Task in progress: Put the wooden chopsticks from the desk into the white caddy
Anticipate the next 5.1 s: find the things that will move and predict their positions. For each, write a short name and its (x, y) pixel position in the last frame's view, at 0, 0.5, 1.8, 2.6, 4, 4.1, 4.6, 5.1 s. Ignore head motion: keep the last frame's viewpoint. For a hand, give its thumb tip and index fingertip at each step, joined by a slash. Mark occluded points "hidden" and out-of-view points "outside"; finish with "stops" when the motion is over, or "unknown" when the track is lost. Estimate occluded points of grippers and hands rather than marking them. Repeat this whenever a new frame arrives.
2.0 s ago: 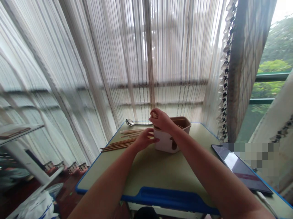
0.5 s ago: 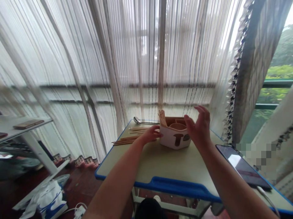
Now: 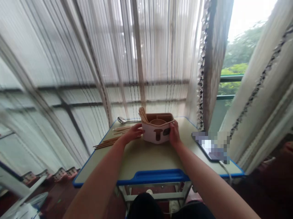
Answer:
brown wooden chopstick: hidden hidden (119, 143) (120, 138) (150, 133) (151, 133) (157, 138) (164, 135)
left hand: (145, 131)/(145, 125) (140, 129)/(139, 123) (133, 143)/(130, 141) (128, 136)/(128, 134) (138, 137)/(137, 129) (138, 137)/(136, 129) (142, 138)/(142, 133) (141, 140)/(142, 139)

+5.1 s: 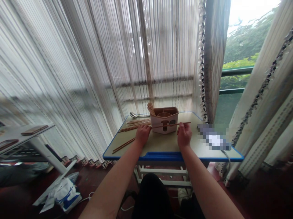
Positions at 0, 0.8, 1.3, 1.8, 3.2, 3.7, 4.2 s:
brown wooden chopstick: (170, 125) (181, 119) (179, 116) (168, 86) (163, 105) (165, 102) (165, 103)
left hand: (151, 130)/(152, 129) (168, 134)/(168, 134) (172, 133)/(173, 130) (156, 119)/(147, 112) (159, 119)/(149, 112) stops
right hand: (181, 123)/(178, 126) (177, 124)/(173, 122) (177, 120)/(174, 119) (166, 88)/(164, 91) (163, 107)/(163, 108) (165, 104)/(164, 104) (163, 103)/(162, 103)

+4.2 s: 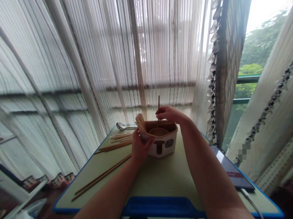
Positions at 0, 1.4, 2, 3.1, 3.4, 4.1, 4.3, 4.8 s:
brown wooden chopstick: hidden (120, 149) (116, 155) (128, 131) (127, 131) (146, 116) (149, 114) (156, 96)
left hand: (151, 138)/(139, 127) (127, 147)/(126, 145) (128, 148)/(128, 145) (126, 136)/(127, 129) (127, 136)/(128, 128) (131, 137)/(132, 134) (134, 138)/(135, 134) (136, 138)/(137, 134)
right hand: (157, 116)/(156, 115) (152, 132)/(154, 127) (154, 131)/(154, 127) (144, 123)/(146, 121) (139, 123)/(139, 125) (144, 114)/(145, 116) (142, 124)/(141, 124) (145, 114)/(146, 118)

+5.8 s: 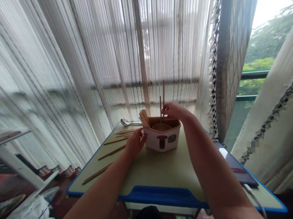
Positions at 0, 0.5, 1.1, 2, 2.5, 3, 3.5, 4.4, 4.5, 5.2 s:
brown wooden chopstick: (161, 113) (161, 113) (161, 113) (161, 113) (171, 115) (175, 112) stops
brown wooden chopstick: (164, 103) (162, 112) (163, 112) (177, 113) stops
brown wooden chopstick: hidden (122, 148) (122, 148) (125, 147) (125, 134) (129, 131) (134, 128) (144, 118) (150, 108) (188, 84)
left hand: (146, 135)/(144, 129) (141, 134)/(142, 130) (136, 135)/(135, 133) (136, 140)/(137, 140) (134, 129)/(135, 128) (133, 131)/(133, 128) (136, 132)/(137, 126) (139, 134)/(141, 131) (139, 134)/(141, 133) (143, 134)/(143, 132)
right hand: (162, 112)/(163, 112) (161, 114)/(161, 114) (161, 115)/(161, 115) (167, 117)/(171, 117) (167, 111)/(175, 117) (146, 128)/(143, 125) (144, 110)/(142, 111) (143, 121)/(142, 122) (146, 114)/(144, 115) (178, 94)/(178, 93)

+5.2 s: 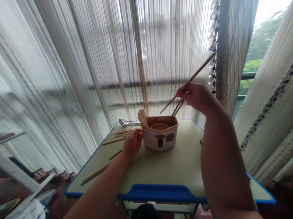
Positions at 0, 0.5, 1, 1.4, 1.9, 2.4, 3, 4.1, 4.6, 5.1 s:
brown wooden chopstick: (187, 84) (185, 88) (183, 91) (175, 101) (174, 110) stops
brown wooden chopstick: (120, 140) (120, 140) (120, 140) (120, 140) (120, 140) (120, 140) (122, 145) (122, 143) (123, 144) (123, 133)
left hand: (142, 134)/(142, 133) (142, 134)/(142, 133) (142, 134)/(142, 133) (143, 134)/(143, 133) (132, 136)/(134, 133) (137, 139)/(134, 138) (136, 140)/(136, 140) (135, 141)/(134, 141) (134, 141)/(134, 139) (127, 128)/(131, 126)
right hand: (177, 94)/(177, 94) (176, 96)/(175, 96) (176, 100)/(175, 100) (171, 106)/(173, 102) (173, 101)/(173, 98) (167, 104)/(168, 102) (172, 95)/(174, 98) (180, 82)/(181, 89) (174, 87)/(174, 95) (168, 91)/(172, 100)

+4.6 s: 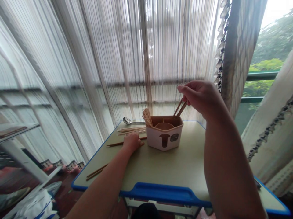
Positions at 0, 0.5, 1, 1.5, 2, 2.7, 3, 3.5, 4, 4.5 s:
brown wooden chopstick: (126, 142) (127, 131) (121, 124) (130, 127) (131, 120) (164, 86) (171, 92) (184, 93) (191, 89) (182, 91)
left hand: (137, 139)/(138, 138) (131, 126)/(135, 124) (128, 126)/(119, 116) (127, 125)/(120, 116) (132, 128)/(132, 131) (135, 131)/(135, 132) (139, 132)/(138, 134) (145, 134)/(144, 135) stops
right hand: (180, 87)/(180, 95) (174, 91)/(177, 100) (174, 91)/(177, 99) (172, 93)/(175, 101) (144, 120)/(146, 117) (164, 83)/(165, 91) (170, 89)/(172, 92) (180, 90)/(181, 94) (189, 83)/(184, 83) (192, 81)/(185, 80)

